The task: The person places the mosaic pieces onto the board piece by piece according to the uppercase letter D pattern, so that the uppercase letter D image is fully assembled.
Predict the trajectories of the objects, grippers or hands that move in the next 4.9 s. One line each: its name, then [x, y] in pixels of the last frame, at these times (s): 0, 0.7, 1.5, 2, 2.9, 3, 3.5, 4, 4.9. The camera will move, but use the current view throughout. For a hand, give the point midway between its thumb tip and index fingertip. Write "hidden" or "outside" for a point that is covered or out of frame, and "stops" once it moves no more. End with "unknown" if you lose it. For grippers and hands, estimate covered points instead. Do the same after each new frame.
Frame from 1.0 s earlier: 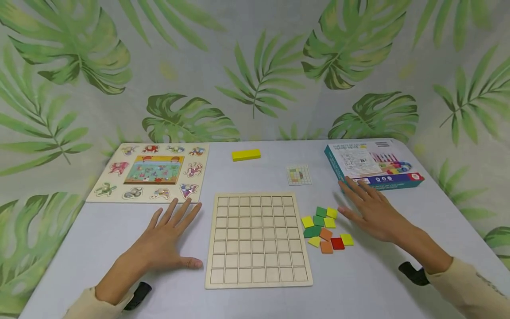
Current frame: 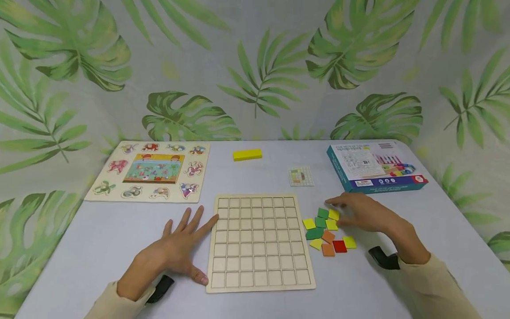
yellow square tile: [334, 214] [334, 213] [334, 211] [328, 207] [289, 205] [283, 205] [264, 210] [260, 212] [258, 213]
right hand: [332, 214] [334, 215] [334, 215] [329, 210] [291, 207] [285, 207] [269, 212] [265, 213] [264, 219]

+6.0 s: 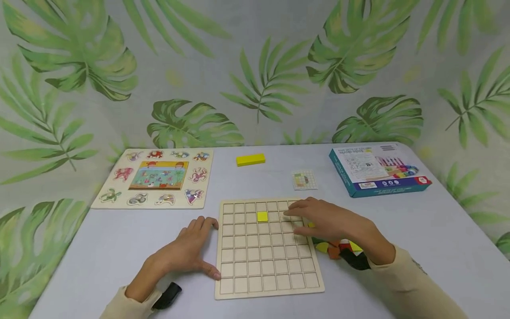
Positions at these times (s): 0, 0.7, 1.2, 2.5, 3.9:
green square tile: [327, 215] [327, 215] [328, 215] [330, 215] [274, 214]
right hand: [293, 223] [318, 221] [324, 218] [327, 217] [274, 215]

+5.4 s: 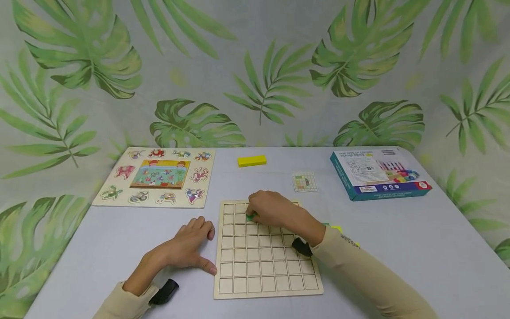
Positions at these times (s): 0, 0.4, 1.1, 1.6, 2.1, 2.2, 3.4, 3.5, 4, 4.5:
right hand: [256, 220] [255, 221] [271, 217] [295, 227] [313, 233] [315, 235] [324, 229] stops

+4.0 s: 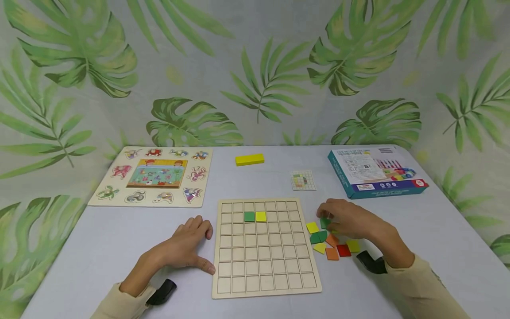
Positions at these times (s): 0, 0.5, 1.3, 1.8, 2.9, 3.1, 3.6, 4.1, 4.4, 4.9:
green square tile: [325, 222] [322, 221] [293, 212] [271, 212] [241, 216] [239, 216] [239, 216] [238, 215] [237, 209] [239, 210]
right hand: [323, 224] [320, 224] [292, 214] [271, 214] [243, 218] [241, 218] [241, 219] [240, 218] [240, 212] [244, 209]

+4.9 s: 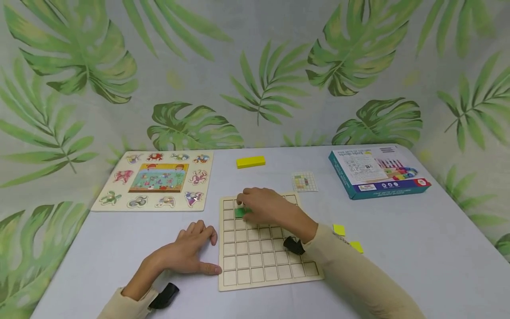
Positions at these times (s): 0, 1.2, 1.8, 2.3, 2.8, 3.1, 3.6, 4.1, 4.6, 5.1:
yellow square tile: [314, 230] [314, 230] [314, 230] [315, 228] [314, 226] [310, 219] [291, 217] [270, 216] [256, 215] [244, 218]
right hand: [245, 212] [311, 224] [318, 229] [319, 228] [317, 226] [314, 218] [295, 215] [275, 213] [261, 213] [251, 216]

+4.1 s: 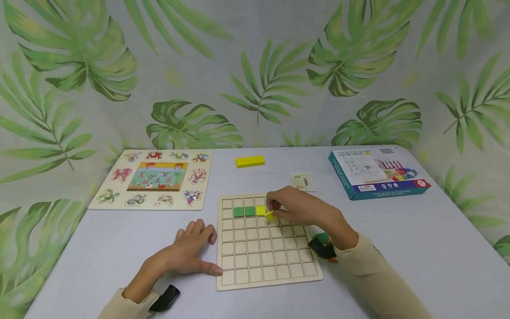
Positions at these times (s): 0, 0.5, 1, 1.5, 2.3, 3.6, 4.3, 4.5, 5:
yellow square tile: [269, 215] [255, 214] [243, 217] [239, 221] stops
right hand: [275, 212] [260, 212] [250, 215] [247, 217] [249, 221] [251, 228] [289, 229] [298, 226] [315, 224]

